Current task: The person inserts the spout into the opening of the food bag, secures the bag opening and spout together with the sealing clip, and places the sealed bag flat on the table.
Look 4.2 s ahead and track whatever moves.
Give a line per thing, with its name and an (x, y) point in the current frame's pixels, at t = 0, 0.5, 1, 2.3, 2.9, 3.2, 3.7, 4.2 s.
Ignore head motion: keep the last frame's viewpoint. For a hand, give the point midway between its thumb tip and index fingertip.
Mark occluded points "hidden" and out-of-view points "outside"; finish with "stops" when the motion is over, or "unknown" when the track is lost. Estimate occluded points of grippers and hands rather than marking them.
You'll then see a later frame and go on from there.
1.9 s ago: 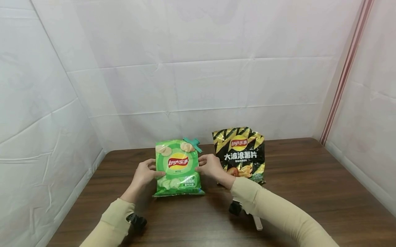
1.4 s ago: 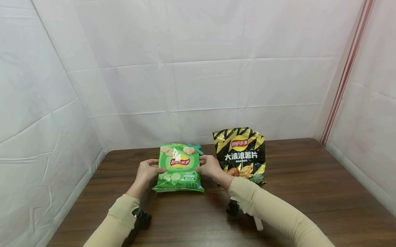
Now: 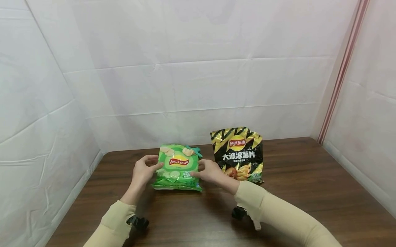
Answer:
white sealing clip: (257, 224) (257, 224) (257, 224) (257, 224) (253, 207) (251, 207) (251, 207) (253, 202)
left hand: (159, 158) (173, 161) (192, 167) (216, 180) stops
right hand: (190, 166) (197, 171) (212, 171) (246, 192) (245, 201) (246, 201) (247, 202) (249, 196)

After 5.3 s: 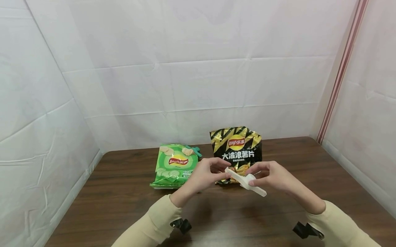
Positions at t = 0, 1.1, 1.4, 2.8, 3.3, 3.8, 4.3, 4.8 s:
white sealing clip: (245, 183) (235, 175) (235, 174) (239, 185) (238, 190) (236, 198) (236, 201) (237, 205)
white capped spout: (249, 179) (242, 170) (242, 169) (244, 178) (241, 183) (239, 191) (239, 193) (238, 195)
left hand: (226, 167) (216, 168) (215, 169) (218, 176) (219, 184) (217, 191) (217, 194) (218, 198)
right hand: (241, 175) (234, 165) (233, 166) (236, 176) (233, 180) (231, 187) (230, 190) (229, 193)

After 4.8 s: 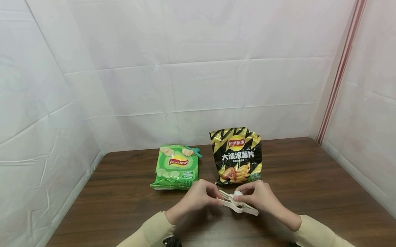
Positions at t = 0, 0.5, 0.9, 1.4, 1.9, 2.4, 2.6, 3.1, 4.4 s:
white capped spout: (238, 196) (239, 194) (241, 192) (243, 191) (243, 190) (244, 188) (245, 188) (246, 186) hidden
left hand: (218, 198) (217, 200) (216, 198) (215, 200) (214, 200) (214, 194) (213, 188) (211, 167) unknown
right hand: (229, 193) (231, 189) (234, 186) (236, 185) (236, 184) (238, 181) stops

